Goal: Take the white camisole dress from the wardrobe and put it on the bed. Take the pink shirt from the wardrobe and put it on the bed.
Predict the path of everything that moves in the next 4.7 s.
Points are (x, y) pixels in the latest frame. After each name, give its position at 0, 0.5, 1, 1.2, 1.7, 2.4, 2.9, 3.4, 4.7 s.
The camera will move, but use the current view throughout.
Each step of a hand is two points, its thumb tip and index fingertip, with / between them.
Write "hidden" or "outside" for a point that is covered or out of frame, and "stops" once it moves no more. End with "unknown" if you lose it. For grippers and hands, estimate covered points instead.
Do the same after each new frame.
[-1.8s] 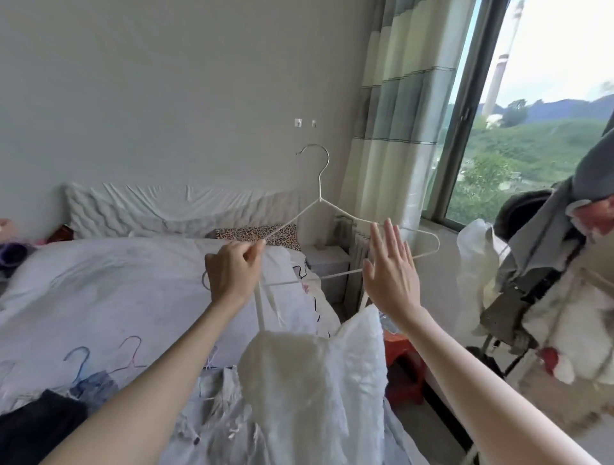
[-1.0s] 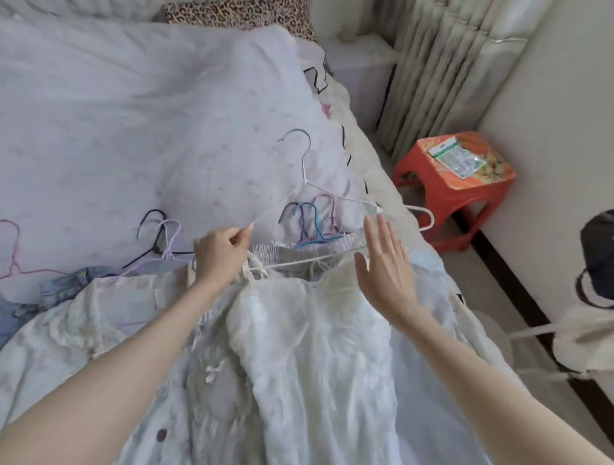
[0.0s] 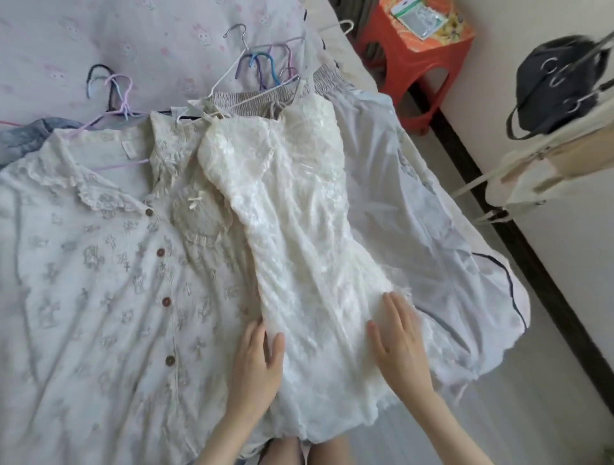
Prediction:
white camisole dress on a white wire hanger: (307, 259) (332, 296) (350, 303) (356, 298) stops
left hand: (284, 333)/(275, 325) (339, 395)/(328, 429) (353, 415)/(333, 379) (413, 434)/(399, 374) outside unknown
right hand: (370, 321)/(385, 296) (401, 366)/(418, 392) (466, 391)/(463, 365) (504, 439)/(508, 392) outside unknown

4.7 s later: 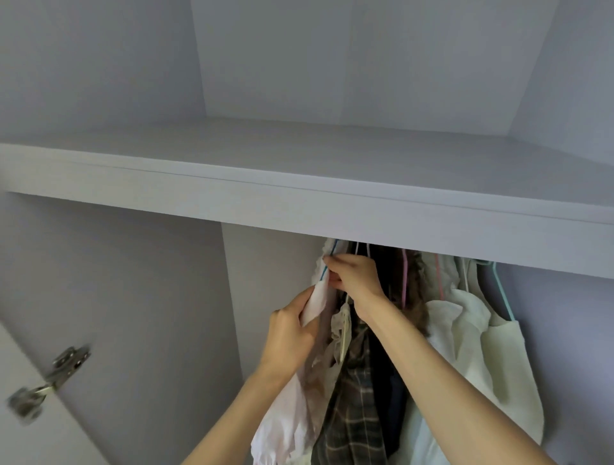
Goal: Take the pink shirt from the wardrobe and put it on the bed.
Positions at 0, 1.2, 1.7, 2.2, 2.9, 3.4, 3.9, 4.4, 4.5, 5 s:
pink lace-collared shirt on a blue hanger: (293, 383) outside hidden hidden hidden hidden hidden hidden hidden hidden
left hand: (310, 316)/(323, 281) outside unknown
right hand: (324, 259)/(320, 267) outside unknown

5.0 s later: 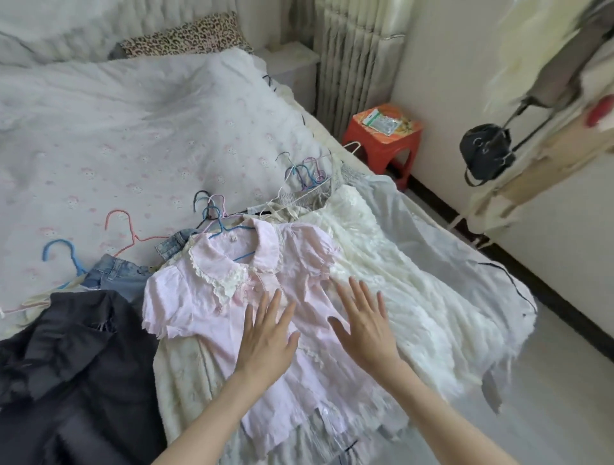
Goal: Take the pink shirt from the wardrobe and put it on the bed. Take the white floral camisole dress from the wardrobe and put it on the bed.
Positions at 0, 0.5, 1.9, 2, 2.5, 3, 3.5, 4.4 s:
left hand: (294, 331)/(293, 303) (562, 440)/(563, 397) unknown
right hand: (329, 319)/(338, 283) outside unknown

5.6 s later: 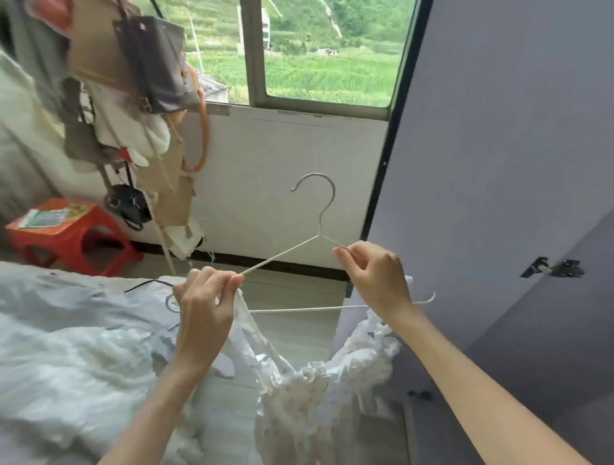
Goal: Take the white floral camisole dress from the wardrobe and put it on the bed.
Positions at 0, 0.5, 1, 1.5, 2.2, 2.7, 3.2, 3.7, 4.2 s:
white floral camisole dress on a cream hanger: (317, 412) (191, 420) outside outside outside outside outside outside outside
left hand: (240, 274)/(241, 284) outside unknown
right hand: (335, 246)/(346, 265) (154, 242)/(181, 257) outside unknown

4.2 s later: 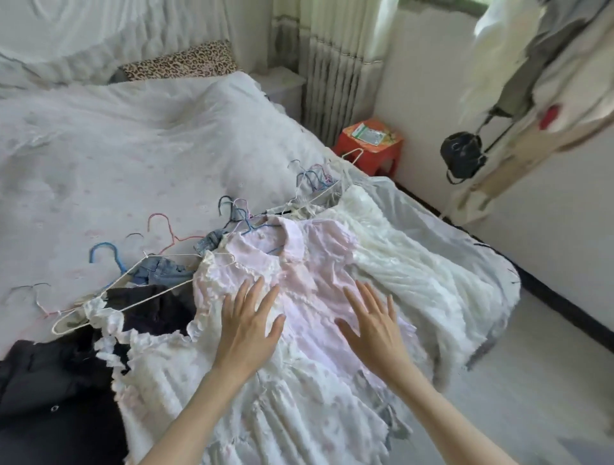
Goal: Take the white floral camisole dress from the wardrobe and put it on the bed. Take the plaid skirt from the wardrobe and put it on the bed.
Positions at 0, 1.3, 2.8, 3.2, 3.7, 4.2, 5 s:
left hand: (280, 314)/(275, 291) outside unknown

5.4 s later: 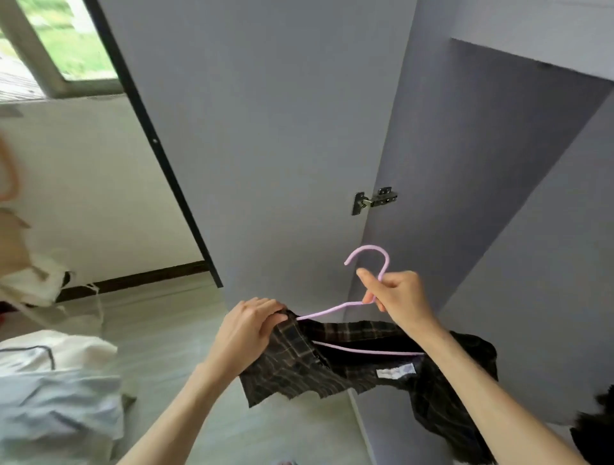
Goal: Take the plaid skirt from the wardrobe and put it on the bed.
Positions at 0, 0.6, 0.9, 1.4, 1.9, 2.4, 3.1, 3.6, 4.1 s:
plaid pleated skirt on a pink hanger: (360, 369) outside outside hidden hidden hidden hidden hidden hidden
left hand: (283, 314)/(284, 313) outside outside unknown
right hand: (358, 269)/(363, 300) (60, 334)/(72, 345) outside outside unknown

